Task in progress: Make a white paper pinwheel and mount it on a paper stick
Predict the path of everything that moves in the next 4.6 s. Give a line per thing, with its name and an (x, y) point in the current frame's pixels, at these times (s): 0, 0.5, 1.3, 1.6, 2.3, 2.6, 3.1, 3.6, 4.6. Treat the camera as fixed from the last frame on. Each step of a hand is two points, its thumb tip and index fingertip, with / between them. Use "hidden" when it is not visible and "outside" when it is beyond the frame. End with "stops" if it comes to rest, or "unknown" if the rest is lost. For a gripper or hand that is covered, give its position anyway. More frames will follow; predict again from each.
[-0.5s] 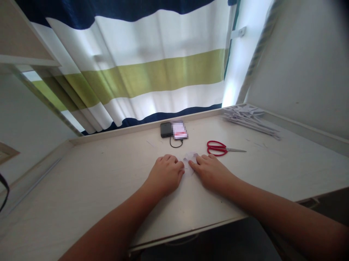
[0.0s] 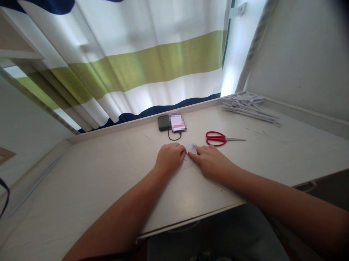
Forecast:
left hand: (185, 152)/(185, 152) (188, 154)/(187, 154) (187, 153)/(188, 152) (187, 154)/(190, 148) (186, 157)/(188, 157) (186, 159)/(187, 157) (186, 158)/(188, 156) (187, 158)/(189, 156) (188, 156)/(192, 150)

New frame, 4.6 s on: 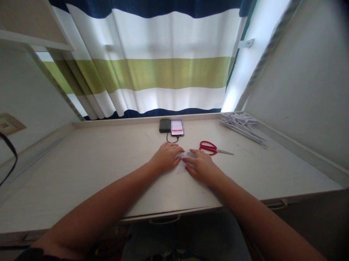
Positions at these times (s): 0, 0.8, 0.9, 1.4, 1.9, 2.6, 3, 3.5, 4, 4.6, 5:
white paper pinwheel: (184, 159) (185, 162) (185, 162) (186, 163) (185, 164) (186, 164) (186, 165) (185, 166) (184, 165) (183, 173) (182, 171)
left hand: (181, 159)/(185, 154) (184, 159)/(187, 160) (185, 161)/(187, 161) (184, 163)/(188, 160) (182, 165)/(184, 161) (183, 165)/(184, 162) (183, 165)/(185, 163) (184, 165)/(187, 164) (184, 164)/(186, 164) (187, 169)/(189, 162) (185, 168)/(185, 163)
right hand: (187, 167)/(183, 160) (188, 169)/(184, 161) (190, 168)/(185, 162) (192, 165)/(188, 161) (191, 167)/(186, 161) (193, 164)/(187, 164) (191, 163)/(186, 163) (191, 167)/(185, 162) (191, 170)/(185, 160) (176, 192)/(186, 159) (176, 192)/(185, 159)

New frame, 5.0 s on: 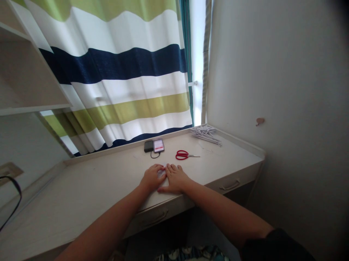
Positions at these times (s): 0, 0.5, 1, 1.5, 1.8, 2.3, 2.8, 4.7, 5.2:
white paper pinwheel: (164, 176) (164, 175) (167, 172) (167, 171) (166, 171) (163, 172) (172, 166) stops
left hand: (166, 174)/(166, 170) (166, 175)/(165, 171) (168, 174)/(165, 171) (169, 175)/(166, 171) (168, 175)/(165, 172) (165, 172)/(164, 168) (157, 193)/(153, 179) (156, 197)/(151, 182) (161, 171)/(157, 167)
right hand: (158, 191)/(165, 167) (159, 185)/(165, 166) (161, 185)/(165, 166) (164, 184)/(166, 166) (161, 185)/(164, 166) (161, 184)/(164, 165) (190, 180)/(194, 164) (200, 155)/(201, 152) (210, 148)/(210, 146)

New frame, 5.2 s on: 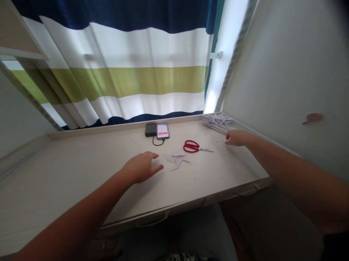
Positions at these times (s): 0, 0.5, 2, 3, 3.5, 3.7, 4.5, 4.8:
white paper pinwheel: (177, 159) (180, 158) (170, 160) stops
left hand: (165, 165)/(160, 157) (179, 157)/(173, 154) (171, 159)/(170, 156) (167, 157)/(170, 153) (169, 157)/(169, 156) stops
right hand: (225, 142)/(225, 139) (226, 146)/(228, 145) (178, 153)/(176, 154) (176, 155)/(175, 156) (175, 155)/(176, 155) (175, 155)/(175, 155) (174, 155)/(174, 155) (172, 154)/(173, 156)

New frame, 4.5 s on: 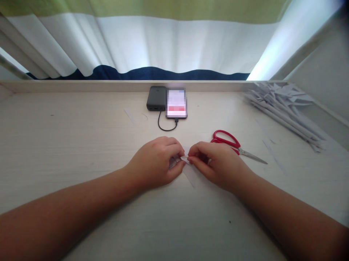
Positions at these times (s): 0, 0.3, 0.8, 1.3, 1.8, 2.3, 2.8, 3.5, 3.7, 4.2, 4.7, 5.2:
white paper pinwheel: (186, 162) (186, 163) (185, 163) (186, 153) (183, 150) (183, 152) (186, 152) (187, 151) (187, 151) (187, 151) (186, 147) (183, 141)
small thin rolled paper pin: (186, 159) (185, 160) (188, 157) (190, 151) (187, 152) (186, 154) (189, 152) (191, 152) (190, 152) (192, 153) (191, 153) (187, 150)
left hand: (183, 162)/(184, 160) (182, 166)/(186, 161) (178, 165)/(188, 156) (173, 150)/(172, 147) (183, 149)/(186, 149) (183, 147)/(189, 147) (186, 151)/(187, 150) (188, 154)/(189, 150) (188, 153)/(188, 149) (189, 155)/(188, 150) (189, 161)/(191, 146) (183, 151)/(184, 148)
right hand: (192, 160)/(192, 161) (190, 160)/(190, 162) (193, 159)/(192, 159) (197, 155)/(196, 155) (197, 159)/(194, 161) (196, 162)/(193, 163) (198, 157)/(195, 158) (197, 155)/(196, 156) (196, 156)/(197, 157) (194, 157)/(197, 156) (195, 156)/(198, 156) (196, 160)/(190, 153)

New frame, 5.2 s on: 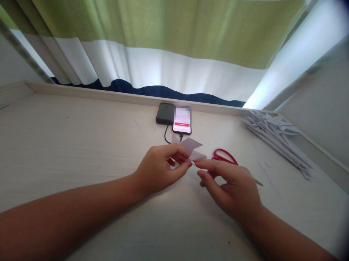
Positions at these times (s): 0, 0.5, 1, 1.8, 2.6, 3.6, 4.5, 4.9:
white paper pinwheel: (190, 155) (192, 156) (194, 171) (193, 174) (187, 172) stops
small thin rolled paper pin: (193, 163) (193, 163) (194, 169) (194, 172) (192, 172) (188, 177) (189, 176) (188, 171)
left hand: (190, 164)/(190, 161) (190, 165)/(193, 163) (190, 170)/(194, 166) (189, 172)/(193, 169) (179, 150)/(181, 149) (188, 172)/(188, 160) (186, 177)/(190, 164) (188, 167)/(191, 162)
right hand: (201, 174)/(196, 167) (205, 176)/(201, 167) (199, 177)/(196, 170) (196, 180)/(197, 173) (199, 181)/(196, 178) (198, 184)/(193, 185) (198, 183)/(192, 183) (198, 184)/(191, 183)

